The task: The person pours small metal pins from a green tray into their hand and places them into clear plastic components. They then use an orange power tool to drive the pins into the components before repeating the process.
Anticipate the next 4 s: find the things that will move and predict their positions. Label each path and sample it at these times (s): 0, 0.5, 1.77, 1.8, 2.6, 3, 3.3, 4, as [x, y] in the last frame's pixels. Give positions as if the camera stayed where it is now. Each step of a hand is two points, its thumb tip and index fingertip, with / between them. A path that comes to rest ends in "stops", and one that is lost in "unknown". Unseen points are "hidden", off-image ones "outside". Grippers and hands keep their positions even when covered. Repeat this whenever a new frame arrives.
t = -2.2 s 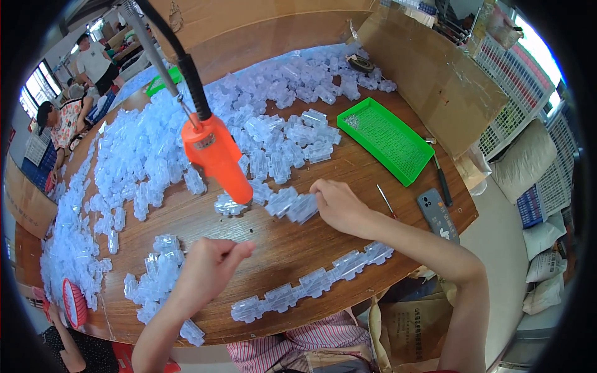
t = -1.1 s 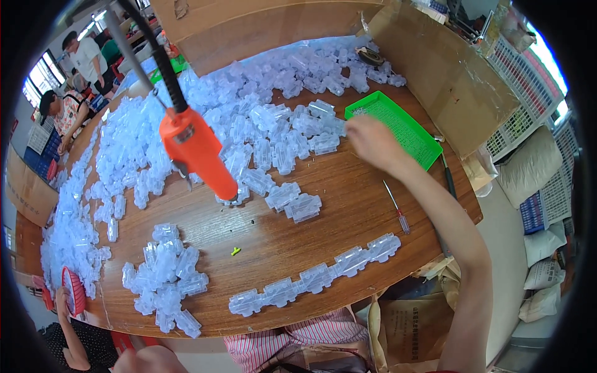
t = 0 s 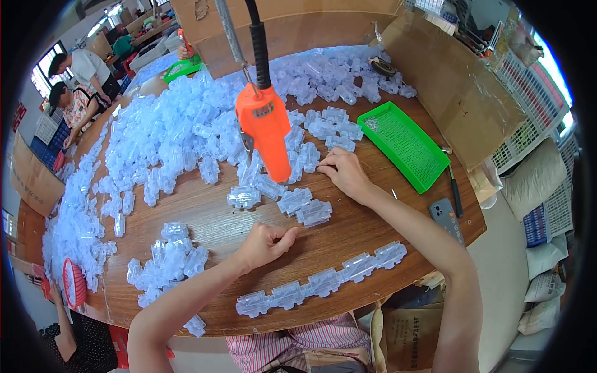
right hand: [320, 169]/[320, 165] [337, 161]/[338, 162] [335, 157]/[340, 155] [338, 153]/[342, 152] [335, 174]/[340, 171] [338, 171]/[341, 172] [323, 167]/[328, 162] [351, 183]/[350, 177]

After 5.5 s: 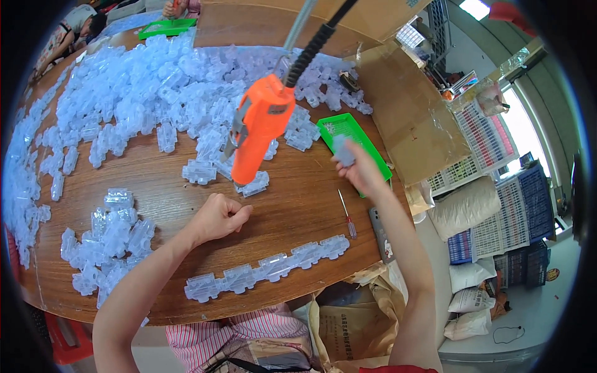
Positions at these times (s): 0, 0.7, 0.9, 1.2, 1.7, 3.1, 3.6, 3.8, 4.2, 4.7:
clear plastic component: [343, 150] [283, 152] [293, 165] stops
clear plastic component: [229, 167] [229, 167] [229, 167] [230, 165] [362, 123] hidden hidden hidden hidden hidden
left hand: [249, 210]/[234, 228] [252, 209]/[235, 227] [253, 209]/[240, 226] [253, 209]/[240, 226] [250, 209]/[238, 226] [255, 206]/[241, 225] [195, 159]/[190, 180] [163, 159]/[168, 176] [159, 153]/[172, 169] [146, 153]/[150, 162]
right hand: [349, 140]/[339, 147] [280, 157]/[283, 137] [240, 172]/[238, 153] [236, 167]/[238, 155] [369, 121]/[362, 124] [246, 158]/[244, 144] [377, 144]/[380, 141] [310, 162]/[313, 163] [227, 154]/[203, 140] [216, 178]/[232, 162]

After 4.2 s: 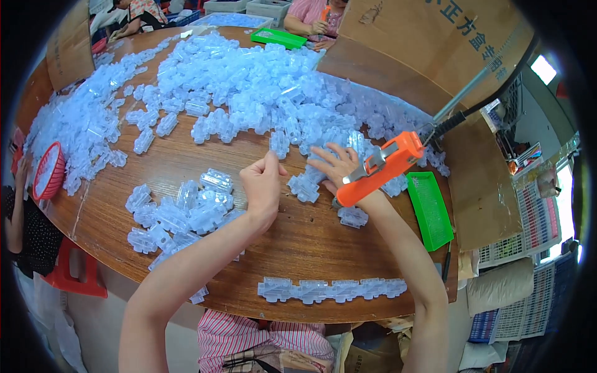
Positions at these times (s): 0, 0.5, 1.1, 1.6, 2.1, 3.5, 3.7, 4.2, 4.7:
handful of small metal pins: hidden hidden hidden hidden hidden [254, 294] [277, 299] [264, 309] hidden
clear plastic component: [303, 187] [301, 188] [296, 151] hidden hidden hidden hidden hidden hidden
clear plastic component: [279, 144] [279, 144] [266, 164] [247, 143] stops
left hand: [274, 156]/[281, 174] [257, 150]/[259, 160] [257, 147]/[260, 159] [281, 156]/[280, 170] [237, 250]/[234, 288] [238, 262]/[266, 264] [257, 266]/[293, 260] [254, 280]/[287, 271] [263, 304]/[284, 307]
right hand: [327, 178]/[312, 158] [313, 196]/[329, 186] [315, 142]/[311, 142] [292, 221]/[296, 210] [289, 208]/[275, 198] unknown

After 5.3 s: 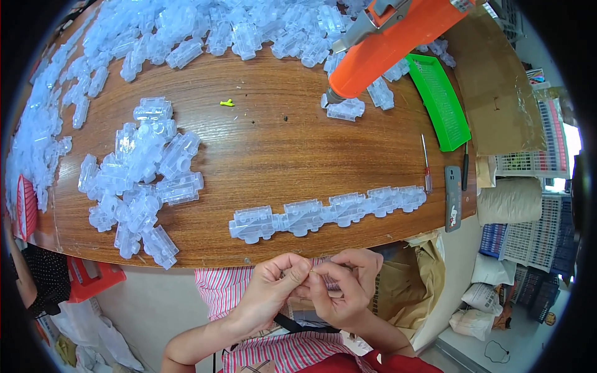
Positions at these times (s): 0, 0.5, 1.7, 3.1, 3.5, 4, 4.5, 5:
handful of small metal pins: hidden hidden [290, 269] hidden hidden [286, 258] [279, 262] [274, 264]
left hand: [300, 261]/[311, 270] [311, 246]/[317, 260] [283, 238]/[312, 239] [305, 244]/[318, 249] [278, 239]/[297, 242] [283, 227]/[302, 214] [251, 224]/[302, 212] [291, 244]/[316, 246]
right hand: [314, 275]/[319, 268] [320, 262]/[325, 254] [336, 221]/[336, 214] [326, 249]/[329, 242] [319, 231]/[319, 228] [316, 229]/[322, 223] [307, 266]/[303, 254] [310, 260]/[313, 249]

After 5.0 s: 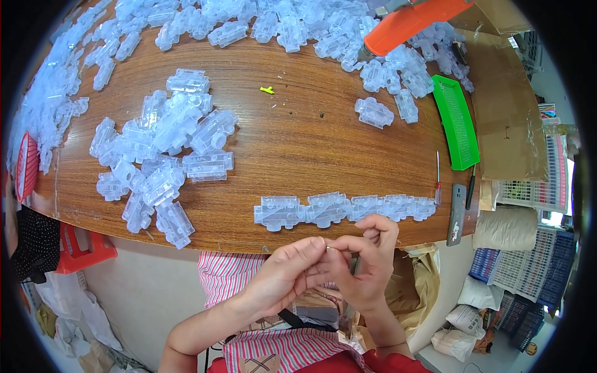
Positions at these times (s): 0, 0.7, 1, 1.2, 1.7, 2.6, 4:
handful of small metal pins: [295, 254] [287, 257] [284, 257] [284, 257] [294, 255] [295, 255] [275, 254]
left hand: [313, 236]/[335, 241] [306, 238]/[320, 250] [273, 216]/[311, 247] [275, 216]/[311, 246] [263, 210]/[325, 217] [290, 224]/[318, 218] [258, 213]/[304, 244]
right hand: [330, 253]/[336, 242] [328, 244]/[331, 236] [324, 223]/[324, 215] [324, 223]/[323, 213] [311, 256]/[308, 248] [313, 249]/[319, 239] [323, 225]/[323, 214]

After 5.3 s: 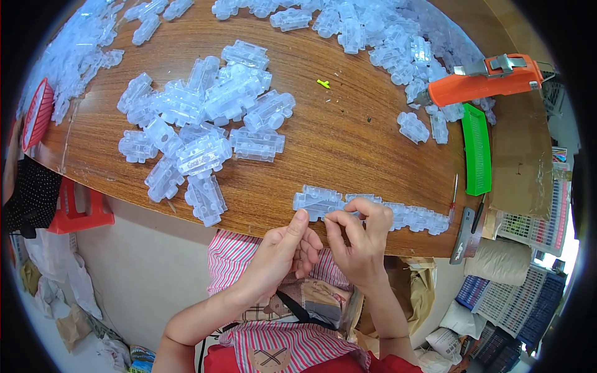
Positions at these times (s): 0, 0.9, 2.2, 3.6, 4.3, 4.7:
orange power screwdriver: [485, 80] [485, 80] [485, 80] [485, 80] [485, 80] [458, 47]
left hand: [297, 211]/[316, 247] [277, 199]/[344, 213] [293, 211]/[317, 230] [502, 131]/[490, 115] [442, 224]/[428, 213] [324, 227]/[331, 172]
right hand: [330, 224]/[334, 217] [323, 249]/[325, 236] [372, 236]/[377, 240] [402, 236]/[403, 238] unknown

